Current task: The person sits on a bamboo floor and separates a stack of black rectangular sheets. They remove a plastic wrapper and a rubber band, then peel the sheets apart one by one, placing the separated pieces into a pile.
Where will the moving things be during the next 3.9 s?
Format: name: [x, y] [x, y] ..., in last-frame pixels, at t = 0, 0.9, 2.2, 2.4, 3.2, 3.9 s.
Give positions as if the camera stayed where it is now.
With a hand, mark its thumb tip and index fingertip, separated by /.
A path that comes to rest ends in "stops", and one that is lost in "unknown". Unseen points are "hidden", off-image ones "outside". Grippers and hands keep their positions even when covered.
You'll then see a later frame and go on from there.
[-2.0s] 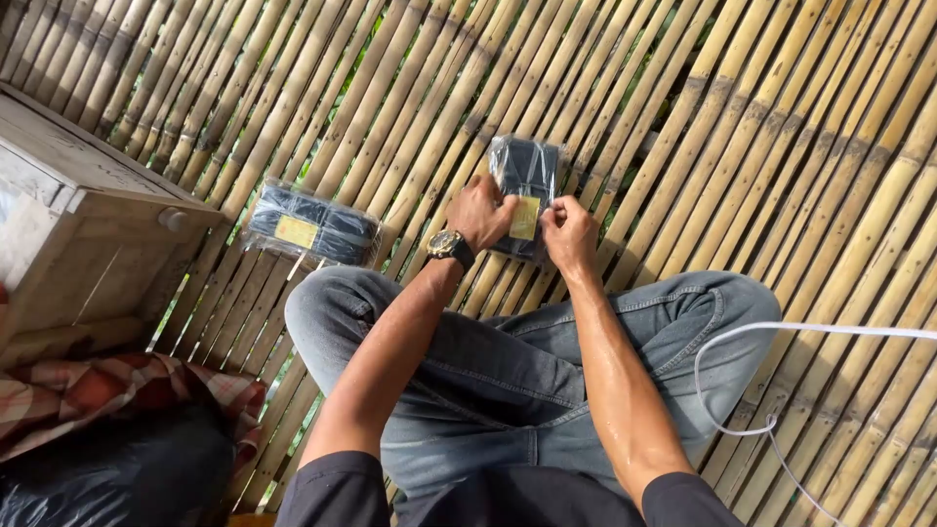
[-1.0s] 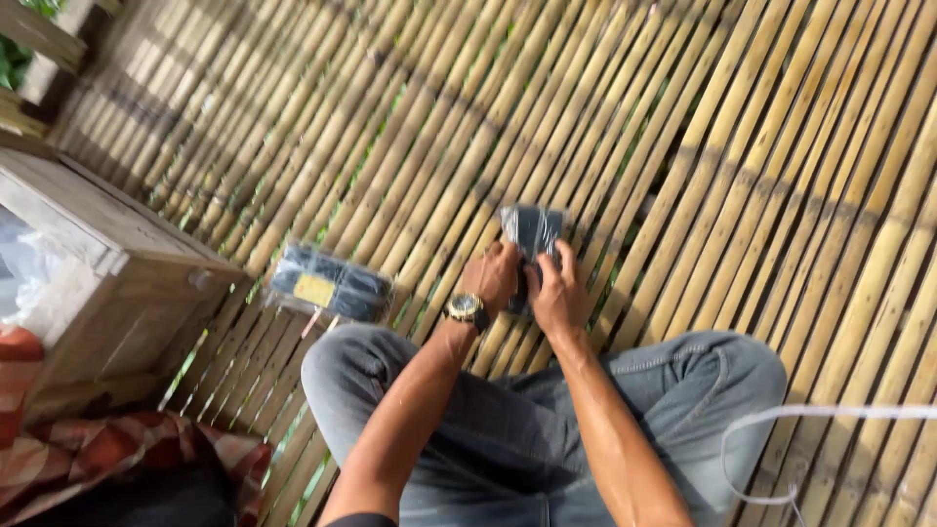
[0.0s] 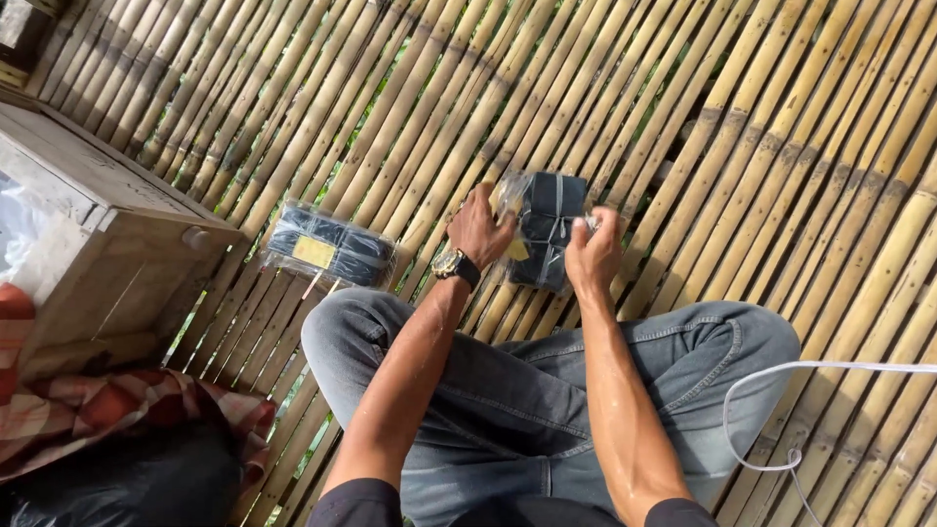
stack of black plastic sheets: [546, 230] [534, 236] [529, 198] [529, 198] [507, 247] [515, 222]
clear plastic wrapper with yellow label: [521, 227] [495, 222] [46, 226] hidden hidden hidden
thin grey binding band: [555, 228] [528, 245] [539, 198] [539, 198] [515, 244] [522, 213]
left hand: [511, 214]/[493, 190] [508, 184]/[492, 203] [289, 232]/[281, 200] [308, 211]/[301, 173] [370, 172]/[358, 110] [516, 249]/[519, 237]
right hand: [578, 221]/[592, 213] [533, 230]/[548, 204] [536, 227]/[591, 167] [544, 226]/[603, 177] [547, 229]/[558, 233] [537, 261]/[535, 233]

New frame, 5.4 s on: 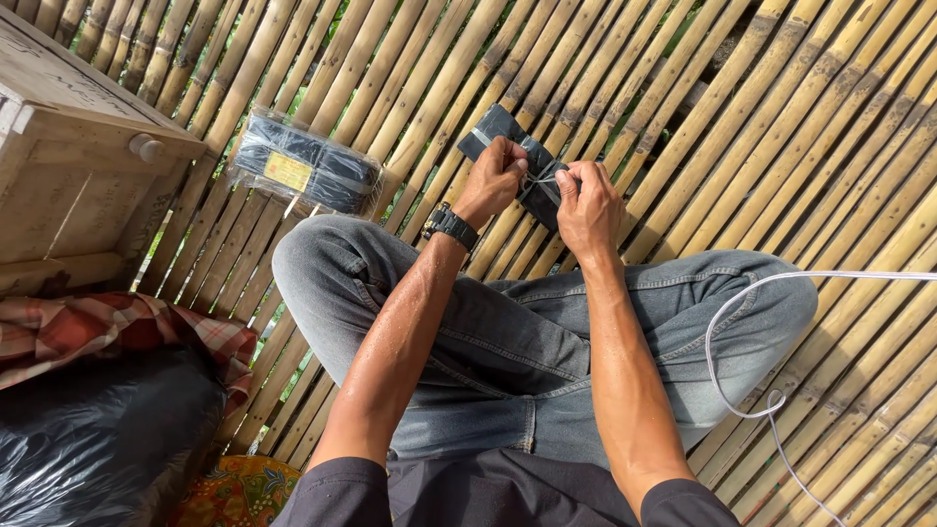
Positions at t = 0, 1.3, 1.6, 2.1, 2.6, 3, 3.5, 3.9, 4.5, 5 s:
stack of black plastic sheets: [520, 165] [525, 166] [520, 159] [554, 159] [572, 173] [579, 175] [597, 195] [536, 162] [500, 139] [521, 137]
thin grey binding band: [536, 176] [523, 172] [529, 169] [555, 141] [586, 158] [592, 154] [632, 180] [551, 174] [511, 140] [527, 139]
left hand: [522, 163]/[525, 160] [462, 136]/[465, 125] [487, 145]/[470, 118] [554, 166]/[544, 134] [548, 176]/[551, 141] [561, 198]/[557, 150] [576, 212]/[580, 183] [499, 157]/[487, 143] [544, 173]/[499, 178] [544, 158]/[523, 170]
right hand: [560, 170]/[567, 182] [540, 199]/[565, 171] [533, 217]/[564, 157] [541, 179]/[559, 165] [541, 180]/[588, 212] [599, 164]/[599, 183] [645, 175]/[622, 167] [628, 152]/[623, 148] [541, 186]/[545, 164] [549, 182]/[551, 194]

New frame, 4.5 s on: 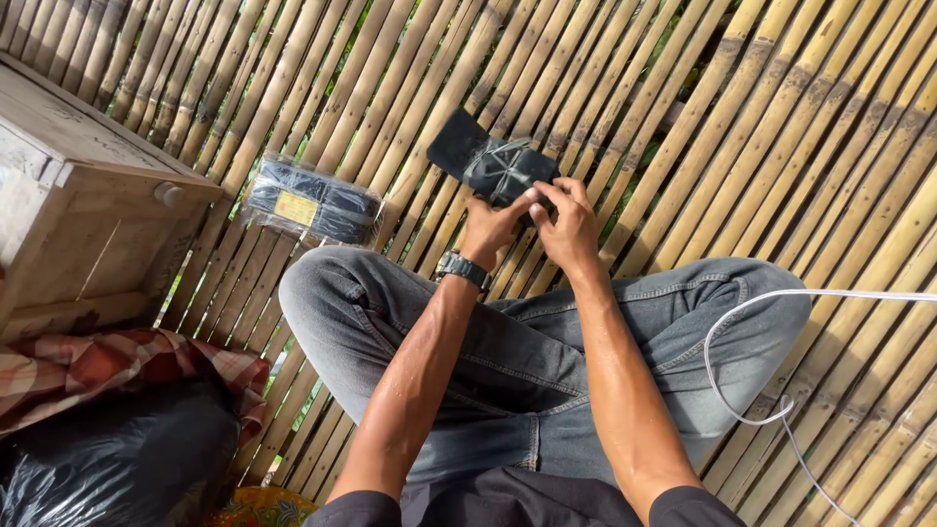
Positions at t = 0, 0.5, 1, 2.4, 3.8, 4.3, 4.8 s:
stack of black plastic sheets: [492, 164] [512, 161] [520, 164] [536, 191] [572, 185] [576, 185] [562, 165]
thin grey binding band: [502, 164] [518, 162] [531, 166] [540, 190] [558, 191] [533, 198] [581, 213]
left hand: [536, 194]/[495, 199] [536, 180]/[517, 191] [541, 184]/[525, 191] [551, 196]/[528, 210] [557, 206]/[551, 185] [522, 178]/[533, 174] [546, 247]/[543, 256]
right hand: [534, 207]/[537, 185] [542, 203]/[545, 214] [569, 196]/[572, 198] [572, 188]/[571, 178] [585, 161]/[579, 172] [628, 160]/[607, 156] [603, 170]/[653, 158]

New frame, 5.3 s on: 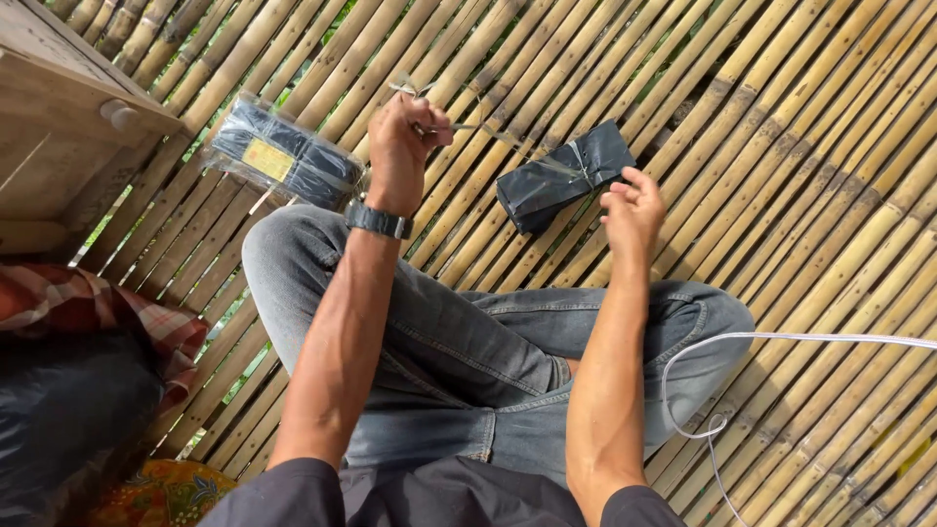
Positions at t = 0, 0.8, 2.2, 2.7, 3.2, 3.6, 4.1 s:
stack of black plastic sheets: [565, 177] [524, 202] [542, 197] [542, 197] [549, 195] [560, 214] [665, 170]
thin grey binding band: [476, 127] [569, 130] outside hidden hidden hidden hidden
left hand: [417, 103]/[415, 117] [522, 227]/[508, 164] outside unknown
right hand: [609, 200]/[627, 171] [574, 169]/[576, 183] [606, 182]/[599, 175] [567, 191]/[585, 187] [528, 191]/[567, 185] [547, 209]/[568, 208] [572, 201]/[611, 156]

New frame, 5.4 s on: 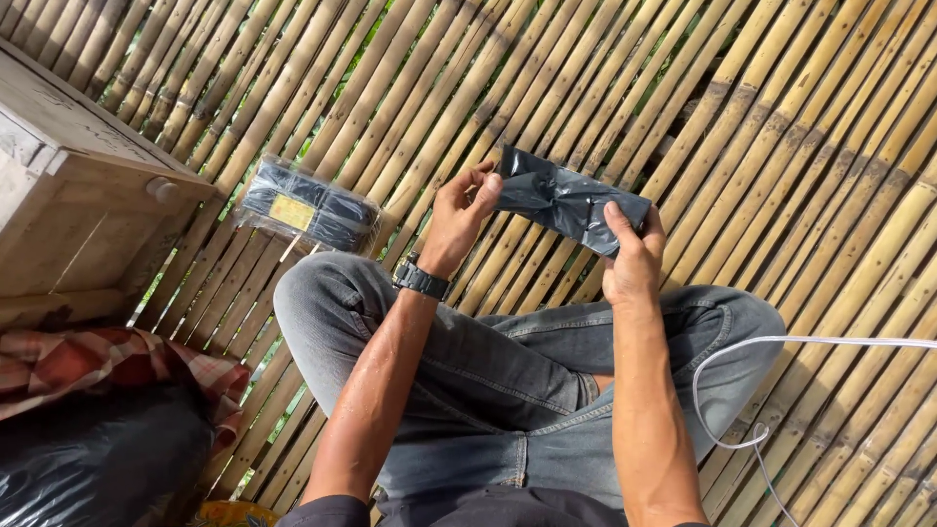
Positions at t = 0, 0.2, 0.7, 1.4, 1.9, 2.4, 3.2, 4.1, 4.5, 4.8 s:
stack of black plastic sheets: [571, 201] [569, 207] [563, 215] [569, 217] [648, 185] [574, 188] [536, 221] [567, 208] stops
left hand: [504, 186]/[495, 193] [504, 199]/[492, 201] [505, 188]/[494, 187] [515, 187]/[502, 184] [446, 170]/[449, 158] [491, 187]/[534, 160] [474, 181]/[463, 182] [495, 195]/[508, 210] [514, 195]/[506, 216] [526, 198]/[508, 214]
right hand: [611, 207]/[624, 202] [600, 208]/[622, 195] [620, 211]/[627, 197] [620, 213]/[630, 196] [666, 206]/[708, 183] [541, 212]/[582, 183] [586, 208]/[584, 197] [510, 237]/[525, 232] [542, 224]/[549, 233] [548, 225]/[545, 225]

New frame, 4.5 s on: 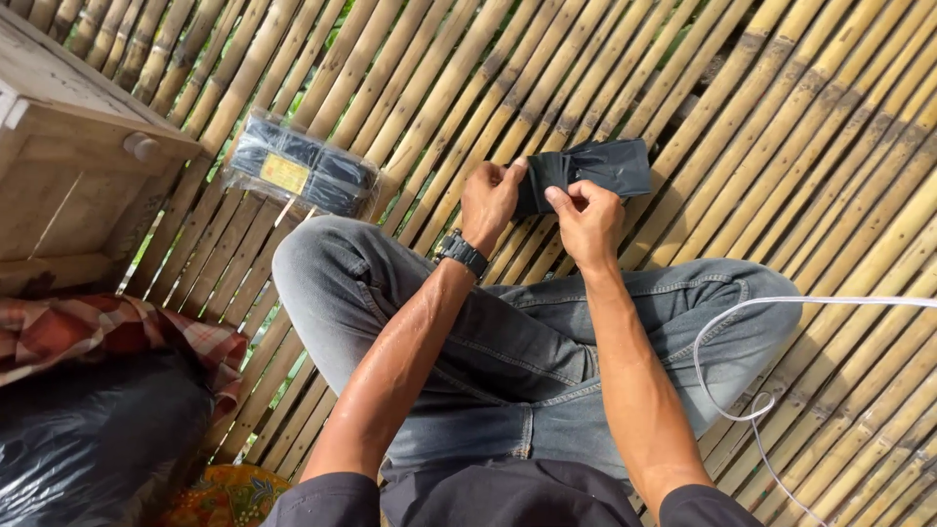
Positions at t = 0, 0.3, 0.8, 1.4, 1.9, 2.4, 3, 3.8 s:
stack of black plastic sheets: [580, 177] [581, 176] [578, 176] [571, 180] [570, 180] [566, 175] [557, 185] [566, 181]
single black plastic sheet: hidden hidden hidden hidden hidden hidden [763, 146] outside
left hand: [524, 162]/[515, 185] [537, 166]/[516, 183] [535, 169]/[526, 172] [531, 172]/[530, 180] [526, 174]/[529, 174] [534, 181]/[523, 183] [516, 191]/[500, 191] [526, 188]/[507, 202]
right hand: [552, 194]/[559, 203] [559, 195]/[556, 195] [560, 181]/[566, 191] [575, 178]/[582, 182] [570, 180]/[570, 188] [543, 176]/[548, 177] [786, 156]/[772, 146] [668, 27]/[654, 48]

